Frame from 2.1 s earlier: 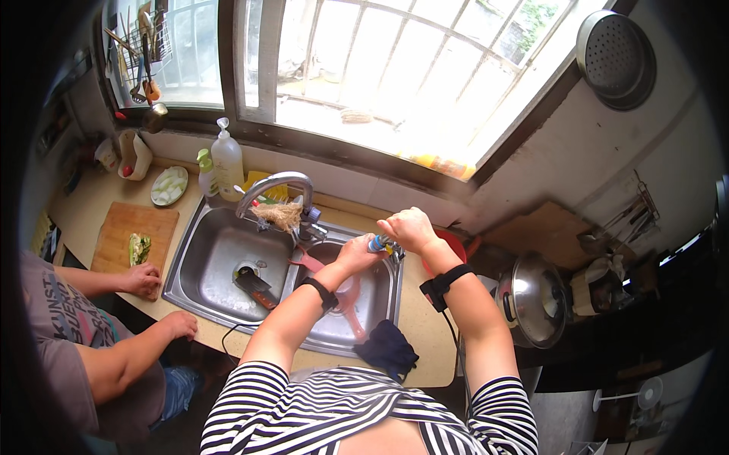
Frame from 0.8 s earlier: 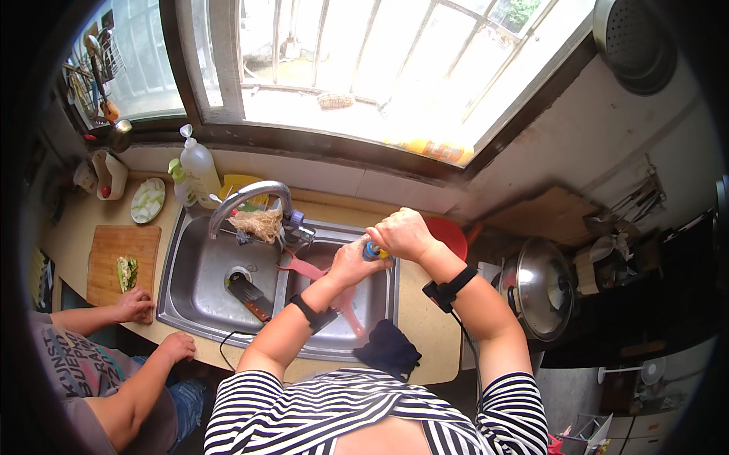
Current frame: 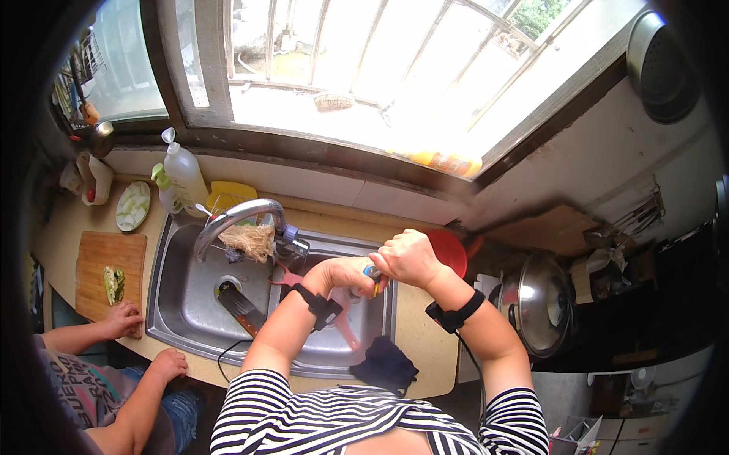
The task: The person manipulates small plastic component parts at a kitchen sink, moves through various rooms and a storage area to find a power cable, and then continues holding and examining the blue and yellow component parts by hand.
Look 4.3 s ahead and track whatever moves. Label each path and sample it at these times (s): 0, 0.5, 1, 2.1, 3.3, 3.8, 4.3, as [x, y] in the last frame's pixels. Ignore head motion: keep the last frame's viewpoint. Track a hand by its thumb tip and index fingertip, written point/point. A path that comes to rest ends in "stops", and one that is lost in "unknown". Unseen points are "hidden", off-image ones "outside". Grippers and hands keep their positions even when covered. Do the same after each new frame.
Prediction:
blue and yellow faucet filter attachment: [371, 274] [370, 277] [359, 283] [178, 400] [148, 359] [145, 355] [143, 350]
left hand: [373, 293]/[380, 289] [384, 297]/[379, 289] [373, 293]/[375, 293] [145, 383]/[171, 381] [140, 355]/[150, 347] [150, 360]/[144, 347] [140, 355]/[139, 341]
right hand: [373, 257]/[392, 262] [374, 262]/[391, 265] [379, 258]/[397, 263] [187, 402]/[184, 397] [151, 363]/[147, 358] [145, 361]/[146, 356] [140, 355]/[143, 348]

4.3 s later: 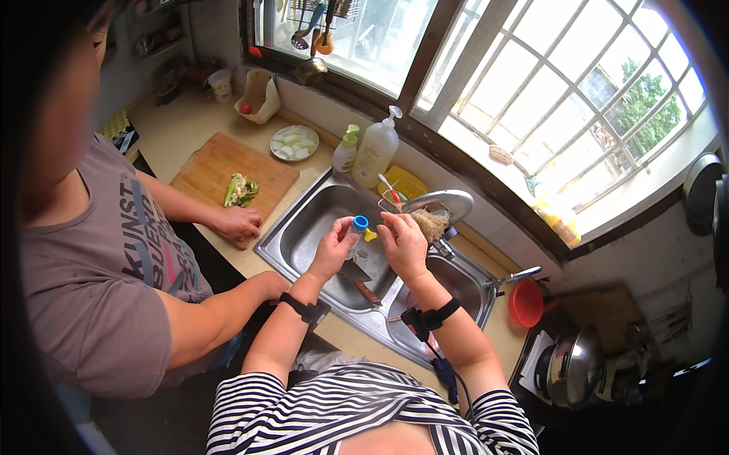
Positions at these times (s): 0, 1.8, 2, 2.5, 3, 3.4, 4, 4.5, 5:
blue and yellow faucet filter attachment: [359, 229] [409, 188] [411, 187] [419, 184] [415, 190] [420, 191] [416, 196] [424, 191] [430, 195]
left hand: [356, 231]/[355, 221] [420, 201]/[417, 193] [422, 201]/[419, 197] [436, 191]/[427, 185] [418, 189]/[424, 179] [424, 194]/[428, 186] [423, 207]/[421, 195] [434, 203]/[434, 197] [442, 204]/[439, 195]
right hand: [381, 226]/[386, 223] [427, 169]/[437, 175] [427, 169]/[437, 173] [430, 167]/[443, 174] [444, 180]/[452, 172] [426, 203]/[423, 206] [452, 180]/[460, 171] [444, 169]/[455, 180] [450, 171]/[458, 182]

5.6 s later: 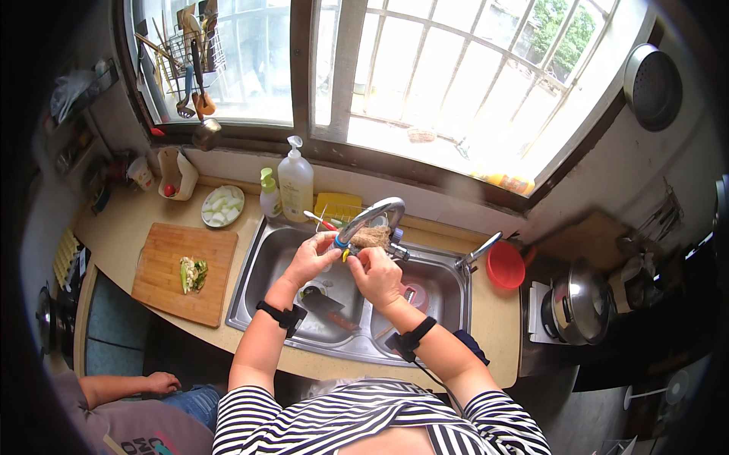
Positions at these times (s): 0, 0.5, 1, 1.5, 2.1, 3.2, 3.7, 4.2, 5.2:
right hand: [352, 259]/[362, 258] [363, 252]/[364, 254] [363, 248]/[367, 250] [364, 244]/[359, 254] [370, 247]/[368, 250] [364, 246]/[359, 253] [365, 246]/[365, 251] [360, 249]/[363, 252] [362, 238]/[351, 251]

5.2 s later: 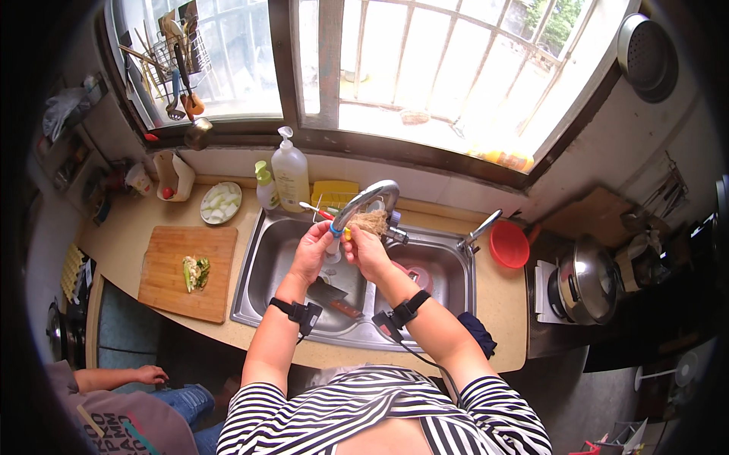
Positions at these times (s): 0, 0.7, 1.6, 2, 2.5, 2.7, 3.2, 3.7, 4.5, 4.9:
right hand: [354, 225]/[344, 238] [352, 230]/[355, 234] [367, 236]/[353, 250] [496, 338]/[483, 339] outside outside outside outside [644, 438]/[644, 438] [670, 404]/[669, 404]

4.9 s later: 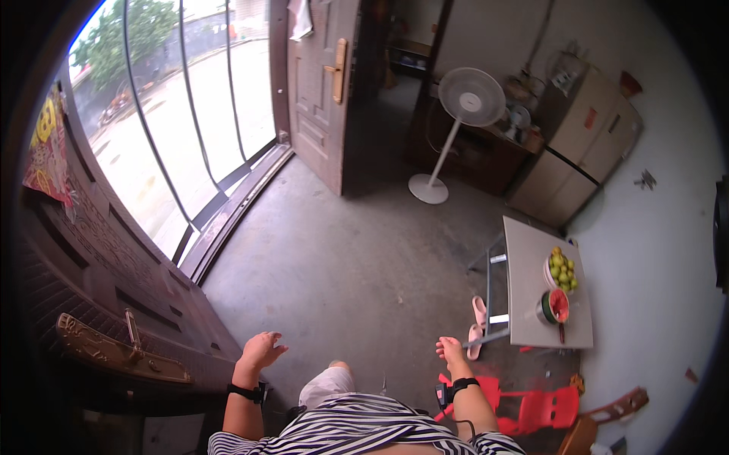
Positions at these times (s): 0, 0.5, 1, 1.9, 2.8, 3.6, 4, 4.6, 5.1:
left hand: [288, 346]/[281, 336] [403, 115]/[400, 108] [451, 64]/[451, 63] [387, 67]/[386, 68] [400, 55]/[398, 56] [436, 50]/[437, 51] [455, 47]/[455, 48] [486, 52]/[485, 53] [500, 63]/[500, 64]
right hand: [443, 342]/[440, 343] [467, 242]/[466, 244] [455, 145]/[454, 147] [409, 81]/[409, 83] [419, 65]/[419, 66] [448, 67]/[447, 67] [466, 71]/[465, 71] [486, 75]/[486, 76] [501, 84]/[500, 85]

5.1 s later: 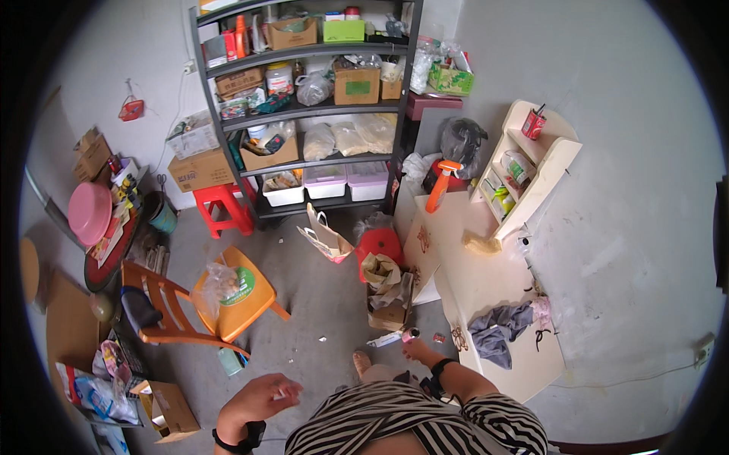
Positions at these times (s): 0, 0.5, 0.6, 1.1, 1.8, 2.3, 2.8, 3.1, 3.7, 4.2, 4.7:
left hand: [300, 411]/[300, 405] [267, 244]/[266, 234] [258, 232]/[260, 221] [249, 178]/[247, 177] [253, 204]/[250, 210] [282, 208]/[282, 216] [276, 188]/[275, 193] [272, 187]/[270, 190] [271, 173]/[270, 176] [276, 126]/[275, 127] [287, 121]/[286, 124]
right hand: [401, 348]/[402, 352] [378, 243]/[377, 241] [373, 235]/[372, 230] [327, 187]/[330, 188] [300, 150]/[302, 152] [309, 163]/[310, 167] [317, 127]/[317, 129] [303, 75]/[302, 72] [339, 55]/[340, 54] [353, 60]/[353, 60] [369, 65]/[384, 62]

